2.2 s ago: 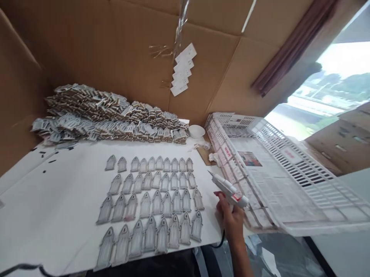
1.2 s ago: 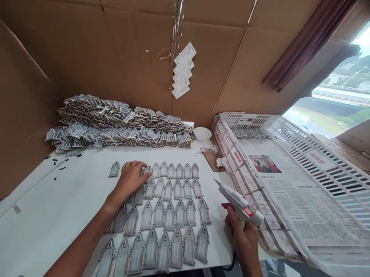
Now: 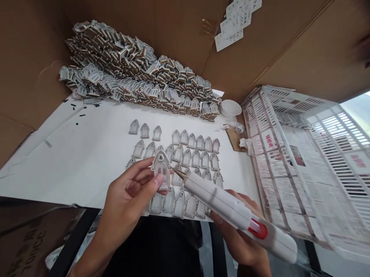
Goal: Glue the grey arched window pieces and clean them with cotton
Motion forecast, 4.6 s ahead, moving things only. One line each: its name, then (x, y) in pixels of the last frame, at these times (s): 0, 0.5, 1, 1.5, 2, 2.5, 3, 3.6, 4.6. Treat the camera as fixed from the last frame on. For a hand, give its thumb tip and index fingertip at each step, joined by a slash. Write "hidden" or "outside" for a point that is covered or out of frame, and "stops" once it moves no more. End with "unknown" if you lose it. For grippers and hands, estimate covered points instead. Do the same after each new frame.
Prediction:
white hot glue gun: (236, 213) (218, 204) (214, 206) (197, 201) (211, 197) (206, 208) (198, 208) (194, 215) (254, 180)
grey arched window piece: (161, 171) (159, 174) (159, 176) (158, 167) (151, 177) (157, 185) (157, 184) (155, 182) (165, 133)
left hand: (161, 176)/(156, 160) (164, 177)/(156, 163) (160, 182)/(153, 164) (157, 177)/(153, 160) (153, 175)/(150, 170) (162, 188)/(154, 184) (160, 183)/(153, 184) (159, 181)/(150, 181) (164, 133)/(162, 127)
right hand: (212, 208)/(207, 213) (203, 204)/(198, 205) (201, 205)/(204, 212) (195, 208)/(187, 187) (201, 204)/(202, 215) (198, 216)/(205, 228) (192, 215)/(201, 228) (192, 222)/(199, 230) (245, 180)/(233, 181)

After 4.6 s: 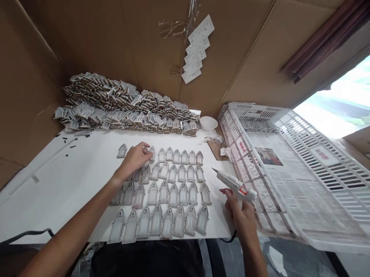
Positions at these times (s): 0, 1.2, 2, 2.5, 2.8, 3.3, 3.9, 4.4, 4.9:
white hot glue gun: (236, 187) (212, 214) (200, 212) (194, 211) (202, 209) (197, 221) (192, 224) (186, 232) (235, 188)
grey arched window piece: (162, 155) (171, 180) (169, 191) (168, 189) (164, 188) (162, 192) (163, 194) (163, 191) (154, 153)
left hand: (151, 154)/(150, 149) (174, 180)/(168, 175) (170, 190)/(165, 184) (170, 190)/(166, 184) (165, 187)/(160, 181) (165, 189)/(159, 187) (165, 192)/(159, 190) (163, 191)/(159, 187) (162, 152)/(160, 151)
right hand: (226, 189)/(220, 191) (200, 218)/(200, 227) (192, 218)/(195, 229) (191, 219)/(191, 229) (195, 217)/(195, 226) (191, 229)/(196, 243) (188, 232)/(201, 249) (199, 245)/(186, 213) (227, 191)/(221, 188)

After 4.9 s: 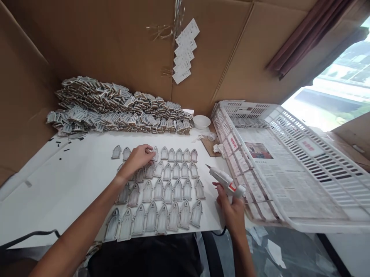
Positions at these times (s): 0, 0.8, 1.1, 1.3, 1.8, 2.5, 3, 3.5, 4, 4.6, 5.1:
white hot glue gun: (227, 182) (226, 182) (229, 190) (232, 220) (196, 217) (186, 215) (182, 210) (182, 214) (175, 214) (175, 222) (210, 200)
grey arched window piece: (156, 154) (169, 151) (171, 152) (161, 166) (138, 185) (135, 186) (133, 181) (130, 189) (133, 189) (136, 189) (148, 178)
left hand: (156, 152)/(154, 151) (166, 151)/(164, 147) (170, 153)/(165, 151) (163, 175)/(157, 172) (150, 191)/(146, 186) (146, 191)/(140, 188) (141, 185)/(135, 181) (141, 187)/(134, 190) (144, 190)/(134, 191) (146, 188)/(136, 189) (152, 175)/(145, 178)
right hand: (218, 186)/(214, 183) (219, 186)/(213, 186) (219, 193)/(212, 192) (207, 217)/(205, 221) (183, 220)/(183, 227) (178, 222)/(176, 225) (176, 220)/(173, 214) (173, 223)/(179, 233) (169, 222)/(176, 234) (175, 230)/(172, 231) (202, 209)/(201, 204)

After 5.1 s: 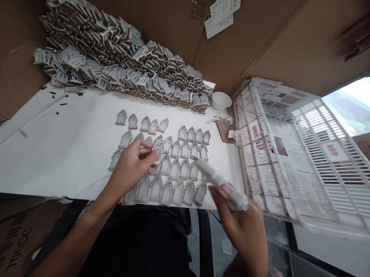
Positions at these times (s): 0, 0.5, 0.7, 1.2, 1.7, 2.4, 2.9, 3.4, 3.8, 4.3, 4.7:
white hot glue gun: (221, 185) (244, 167) (245, 168) (245, 167) (219, 203) (206, 205) (202, 204) (238, 177) (227, 202) (206, 201) (203, 203)
grey arched window piece: (157, 152) (173, 126) (175, 123) (173, 124) stops
grey arched window piece: (182, 133) (182, 133) (182, 133) (189, 125) (176, 166) (166, 169) (165, 166) (163, 159) (170, 163) (169, 165) (167, 165)
left hand: (161, 149)/(151, 150) (173, 125)/(171, 119) (176, 125)/(173, 119) (187, 128)/(186, 123) (181, 170)/(169, 158) (170, 176)/(160, 163) (164, 177)/(164, 162) (169, 159)/(158, 156) (174, 162)/(163, 159) (174, 171)/(162, 163) (172, 167)/(160, 163)
right hand: (212, 192)/(209, 186) (234, 169)/(222, 169) (235, 169)/(223, 168) (238, 171)/(223, 169) (211, 207)/(202, 199) (198, 205)/(199, 213) (196, 210)/(188, 190) (229, 185)/(217, 181) (216, 209)/(214, 214) (200, 210)/(204, 221) (194, 211)/(204, 226)

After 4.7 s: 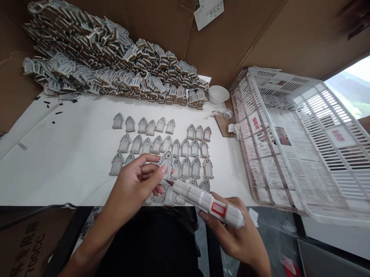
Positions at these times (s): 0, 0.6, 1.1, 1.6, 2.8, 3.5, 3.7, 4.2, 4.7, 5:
white hot glue gun: (206, 202) (222, 190) (245, 160) (247, 161) (225, 180) (228, 180) (241, 186) (213, 187) (210, 187) (207, 191)
grey arched window piece: (166, 167) (175, 146) (180, 125) hidden (180, 126) stops
grey arched window piece: (191, 132) (191, 132) (191, 132) (193, 129) (188, 153) (183, 146) (179, 149) (180, 156) stops
left hand: (171, 168)/(159, 165) (175, 143)/(170, 142) (183, 124)/(180, 119) (195, 130)/(191, 124) (191, 156)/(185, 146) (184, 150)/(180, 141) (182, 151)/(176, 144) (184, 158)/(176, 151) stops
right hand: (198, 211)/(209, 225) (217, 197)/(214, 193) (241, 164)/(225, 165) (243, 164)/(227, 165) (214, 185)/(206, 189) (221, 189)/(218, 196) (230, 193)/(216, 186) (207, 196)/(199, 196) (206, 197)/(204, 207) (204, 200)/(209, 213)

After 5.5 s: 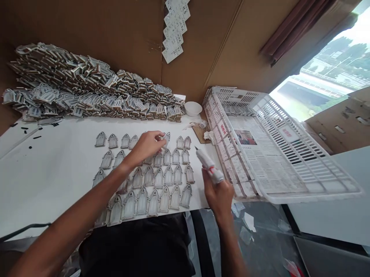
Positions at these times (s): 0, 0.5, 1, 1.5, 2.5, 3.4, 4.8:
white hot glue gun: (209, 165) (215, 166) (220, 167) (214, 185) (207, 185) (169, 187) (221, 162)
grey arched window piece: (165, 140) (173, 139) (172, 140) (171, 141) (171, 141) (171, 141) hidden
grey arched window piece: (180, 142) (180, 142) (185, 141) (185, 163) (172, 160) (134, 170) (181, 135)
left hand: (165, 142)/(166, 139) (177, 139)/(173, 136) (189, 142)/(182, 140) (192, 166)/(179, 160) (175, 161)/(166, 160) (135, 164)/(129, 172) (184, 137)/(182, 132)

